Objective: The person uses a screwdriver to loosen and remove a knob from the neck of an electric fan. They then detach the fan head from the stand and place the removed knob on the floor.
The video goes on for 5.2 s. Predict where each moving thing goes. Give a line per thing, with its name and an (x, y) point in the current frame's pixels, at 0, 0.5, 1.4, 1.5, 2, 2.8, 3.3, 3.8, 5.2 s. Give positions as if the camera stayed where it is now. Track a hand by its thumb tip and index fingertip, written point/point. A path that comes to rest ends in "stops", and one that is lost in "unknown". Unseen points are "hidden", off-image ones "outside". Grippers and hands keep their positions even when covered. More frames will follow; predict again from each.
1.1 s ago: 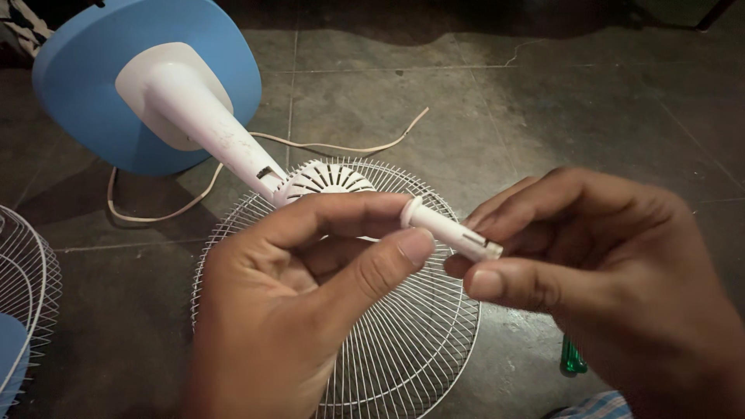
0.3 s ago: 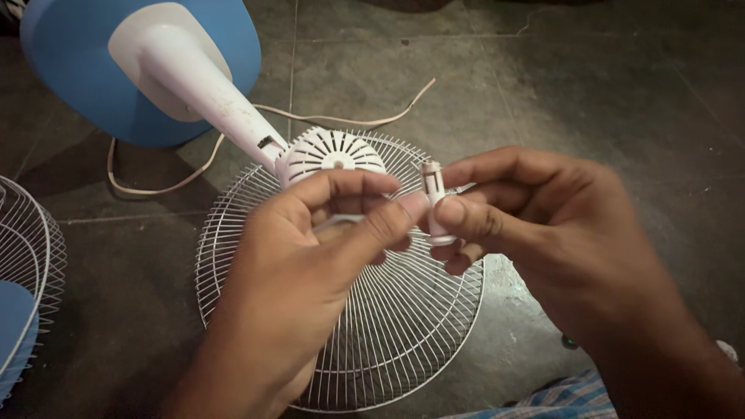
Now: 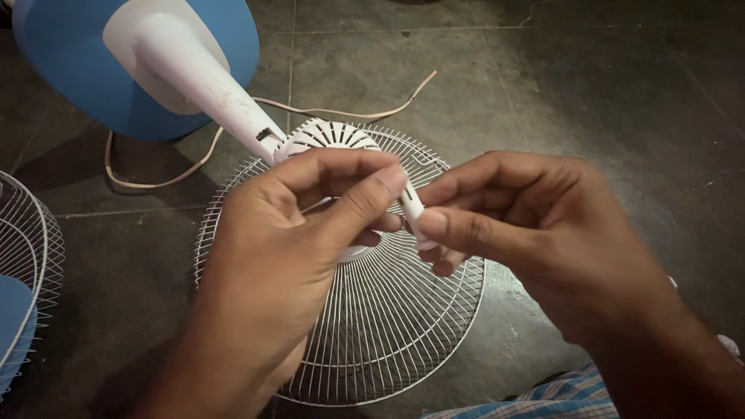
white slotted plastic pin: (413, 209) (493, 200) (626, 258) (622, 262) (609, 276) stops
green-handled screwdriver: (600, 309) (600, 309) (581, 247) (580, 251) (551, 266) (554, 277) stops
electric fan with blue base and wire grille: (256, 128) (256, 128) (256, 128) (256, 128) (256, 128) (256, 128) (263, 116) (238, 130) (197, 173)
white vented motor cover: (329, 139) (329, 139) (329, 139) (329, 139) (329, 139) (329, 139) (329, 139) (317, 165) (345, 163)
left hand: (392, 180)/(401, 175) (495, 210)/(472, 167) (614, 280)/(601, 266) (606, 286)/(595, 273) (575, 297)/(536, 274) (360, 254)/(340, 228) (240, 130)/(259, 70) (217, 141)/(230, 108) (342, 238)/(308, 140)
right hand: (443, 223)/(427, 204) (510, 243)/(485, 186) (620, 265)/(617, 258) (617, 270)/(613, 264) (612, 277)/(607, 271) (580, 204)/(607, 204) (327, 250)/(390, 140) (318, 249)/(350, 160) (353, 241)/(385, 161)

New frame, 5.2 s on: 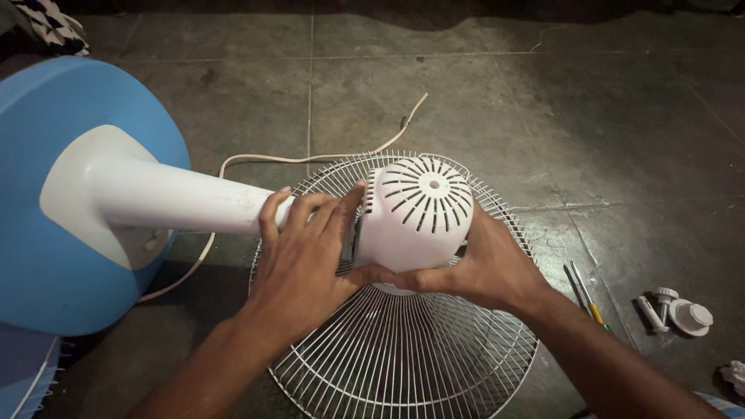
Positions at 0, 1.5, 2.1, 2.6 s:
white vented motor cover: (417, 213) (419, 199) (433, 195) (438, 272)
left hand: (389, 278)/(359, 178) (389, 274)/(357, 172) (401, 281)/(367, 156) (389, 381)/(321, 215)
right hand: (402, 282)/(429, 200) (402, 278)/(423, 197) (416, 293)/(450, 162) outside/(452, 220)

